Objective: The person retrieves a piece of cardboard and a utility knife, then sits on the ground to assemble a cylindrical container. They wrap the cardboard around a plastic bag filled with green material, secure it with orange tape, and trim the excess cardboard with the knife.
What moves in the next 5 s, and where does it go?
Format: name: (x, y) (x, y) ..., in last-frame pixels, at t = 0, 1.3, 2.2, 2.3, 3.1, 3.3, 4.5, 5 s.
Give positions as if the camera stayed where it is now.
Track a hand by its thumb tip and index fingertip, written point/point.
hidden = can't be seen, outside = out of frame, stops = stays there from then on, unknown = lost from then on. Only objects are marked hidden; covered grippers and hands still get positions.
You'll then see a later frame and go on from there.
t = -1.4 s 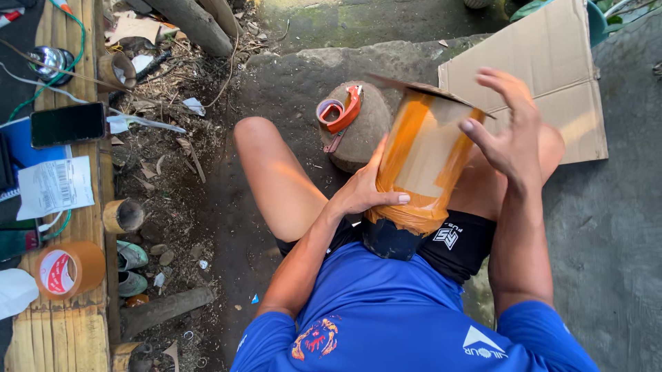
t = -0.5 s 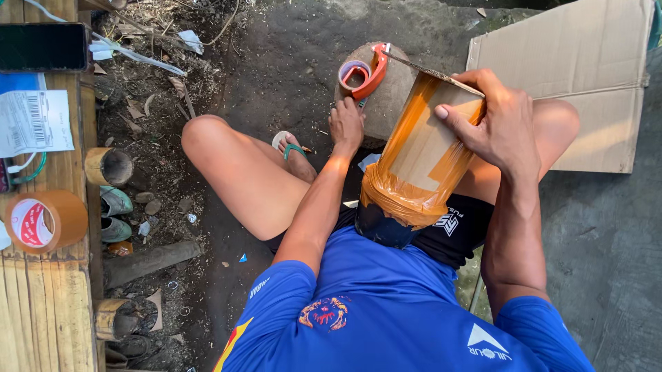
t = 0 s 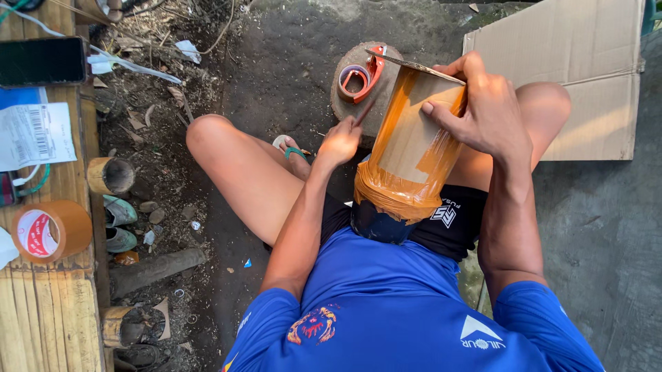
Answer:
taped cardboard cylinder package: (410, 153) (415, 148) (430, 151) (434, 153) (419, 151) (414, 147) (404, 150) (412, 146)
pink utility knife: (370, 104) (399, 114) (449, 110) (451, 105) (430, 92) (425, 95) (398, 92) (405, 82)
small flat cardboard piece: (416, 66) (405, 64) (414, 66) (412, 65) (399, 65) (399, 64) (393, 66) (396, 58)
left hand: (361, 130)/(360, 132) (374, 138)/(373, 119) (436, 131)/(435, 101) (437, 125)/(436, 96) (418, 111)/(418, 85) (407, 121)/(405, 93) (382, 114)/(381, 89) (399, 98)/(394, 75)
right hand: (426, 104)/(447, 71) (465, 78)/(441, 63) (459, 77)/(440, 67) (459, 77)/(440, 68) (451, 71)/(431, 71) (446, 74)/(432, 76) (443, 74)/(427, 71) (430, 79)/(433, 66)

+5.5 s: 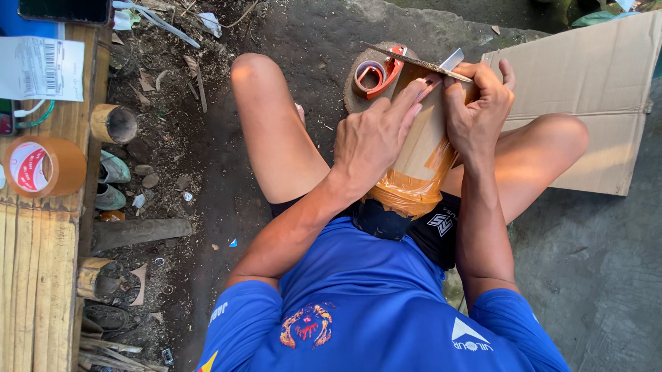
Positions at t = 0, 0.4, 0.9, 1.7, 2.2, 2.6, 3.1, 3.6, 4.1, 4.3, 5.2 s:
taped cardboard cylinder package: (420, 150) (418, 150) (408, 148) (411, 149) (415, 153) (426, 153) (431, 154) (431, 155) (430, 158) (432, 154) (427, 153)
pink utility knife: (431, 82) (429, 83) (412, 91) (412, 94) (403, 100) (432, 89) (439, 96) (436, 102) (424, 97) (433, 80) (433, 116)
small flat cardboard piece: (418, 62) (419, 62) (399, 65) (409, 67) (417, 68) (441, 69) (449, 70) (458, 76) (461, 78) (456, 74) (451, 73)
left hand: (417, 109)/(420, 81) (416, 104)/(419, 74) (397, 123)/(403, 83) (393, 125)/(401, 86) (387, 119)/(397, 83) (421, 107)/(426, 73) (424, 120)/(430, 83) (418, 126)/(429, 90) (408, 114)/(416, 84) (422, 95)/(423, 74) (415, 166)/(394, 105)
right hand: (456, 79)/(453, 81) (452, 81)/(454, 80) (441, 79)/(440, 79) (448, 82)/(448, 83) (461, 84)/(459, 83) (466, 90)/(486, 89) (472, 87)/(473, 76) (484, 96)/(483, 86) (485, 100)/(483, 92) (485, 99)/(483, 89) (483, 120)/(492, 85)

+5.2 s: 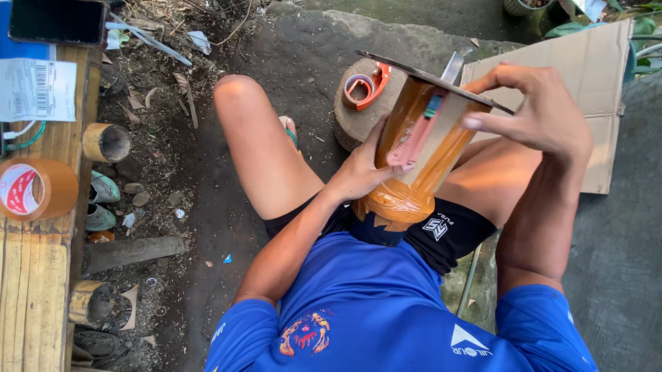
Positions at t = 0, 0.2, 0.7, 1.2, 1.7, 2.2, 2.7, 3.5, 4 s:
pink utility knife: (422, 122) (416, 119) (420, 103) (401, 118) (397, 117) (396, 109) (399, 97) (423, 100) (419, 94)
small flat cardboard piece: (437, 82) (427, 83) (403, 82) (402, 85) (405, 87) (407, 84) (410, 82) (425, 87) (439, 90)
left hand: (407, 170)/(384, 113) (406, 169)/(382, 116) (411, 127)/(395, 110) (392, 141)/(387, 110) (387, 135)/(381, 107) (389, 124)/(378, 112) (395, 110)/(379, 123) (393, 126)/(394, 115) (408, 111)/(397, 112)
right hand: (470, 124)/(475, 91) (442, 119)/(458, 95) (430, 107)/(444, 95) (427, 111)/(441, 101) (431, 111)/(446, 105) (432, 109)/(447, 105) (432, 102)/(443, 95) (453, 105)/(446, 90) (464, 107)/(455, 93)

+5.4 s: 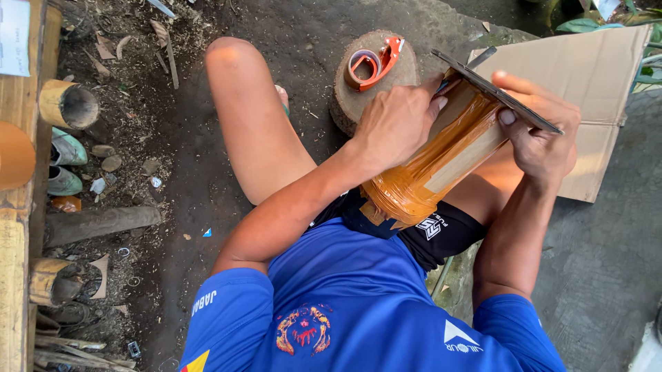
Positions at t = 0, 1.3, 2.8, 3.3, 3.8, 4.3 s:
taped cardboard cylinder package: (443, 153) (446, 153) (442, 147) (436, 151) (419, 148) (469, 129)
pink utility knife: (450, 83) (447, 92) (440, 81) (402, 67) (403, 66) (450, 79)
small flat cardboard piece: (496, 92) (522, 114) (515, 108) (509, 111) (512, 99) (595, 151)
left hand: (442, 96)/(441, 71) (438, 108)/(437, 85) (431, 96)/(425, 88) (402, 81)/(399, 74) (422, 82)/(416, 55) (461, 139)/(475, 63)
right hand: (501, 108)/(501, 90) (502, 122)/(502, 100) (499, 114)/(498, 100) (510, 126)/(503, 92) (510, 101)/(521, 68) (568, 144)/(566, 110)

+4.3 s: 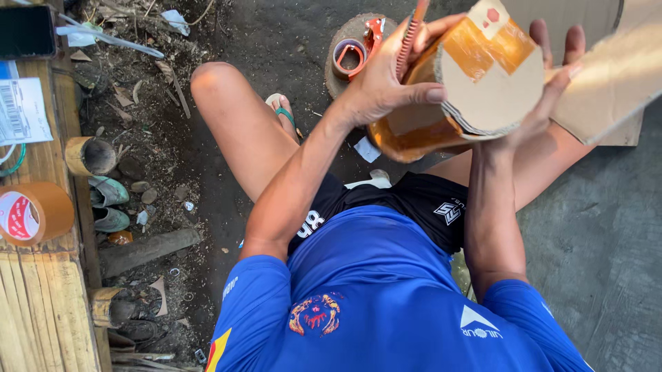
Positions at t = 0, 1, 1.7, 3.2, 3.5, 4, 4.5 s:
taped cardboard cylinder package: (460, 88) (445, 67) (436, 48) stops
pink utility knife: (410, 39) (393, 27) (335, 70) (16, 292) (43, 286) stops
small flat cardboard piece: (610, 77) (584, 30) (616, 165) hidden hidden hidden hidden
left hand: (439, 100)/(442, 15) (419, 74)/(409, 44) (332, 72)/(330, 50) (36, 290)/(16, 298) (111, 217)/(45, 232) (413, 121)/(448, 35) (415, 102)/(436, 41)
right hand: (575, 78)/(568, 39) (528, 40)/(522, 18) (588, 168)/(573, 161) (517, 49)/(533, 18) (447, 112)/(513, 28) (413, 116)/(504, 34) (412, 112)/(499, 38)

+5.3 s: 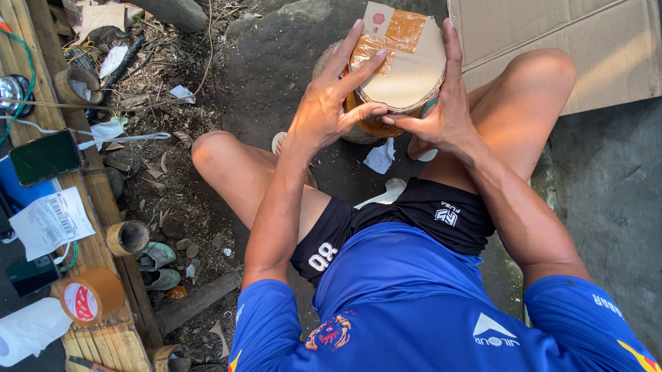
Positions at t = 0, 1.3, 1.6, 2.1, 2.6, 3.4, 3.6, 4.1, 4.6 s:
orange tape dispenser: hidden (329, 76) (310, 68) (331, 164) (361, 175) (354, 139) (354, 145) stops
left hand: (385, 115)/(385, 54) (346, 96)/(334, 80) (309, 66)/(312, 71) (332, 198)/(318, 184) (355, 212)/(339, 197) (348, 161)/(346, 165) (345, 161)/(345, 168) (346, 167)/(350, 173) (349, 161)/(354, 165)
right hand: (388, 120)/(455, 28) (380, 99)/(416, 18) (384, 96)/(416, 8) (414, 107)/(391, 86) (398, 137)/(386, 124) (388, 34)/(400, 21) (403, 46)/outside (392, 93)/(370, 38) (392, 95)/(374, 38)

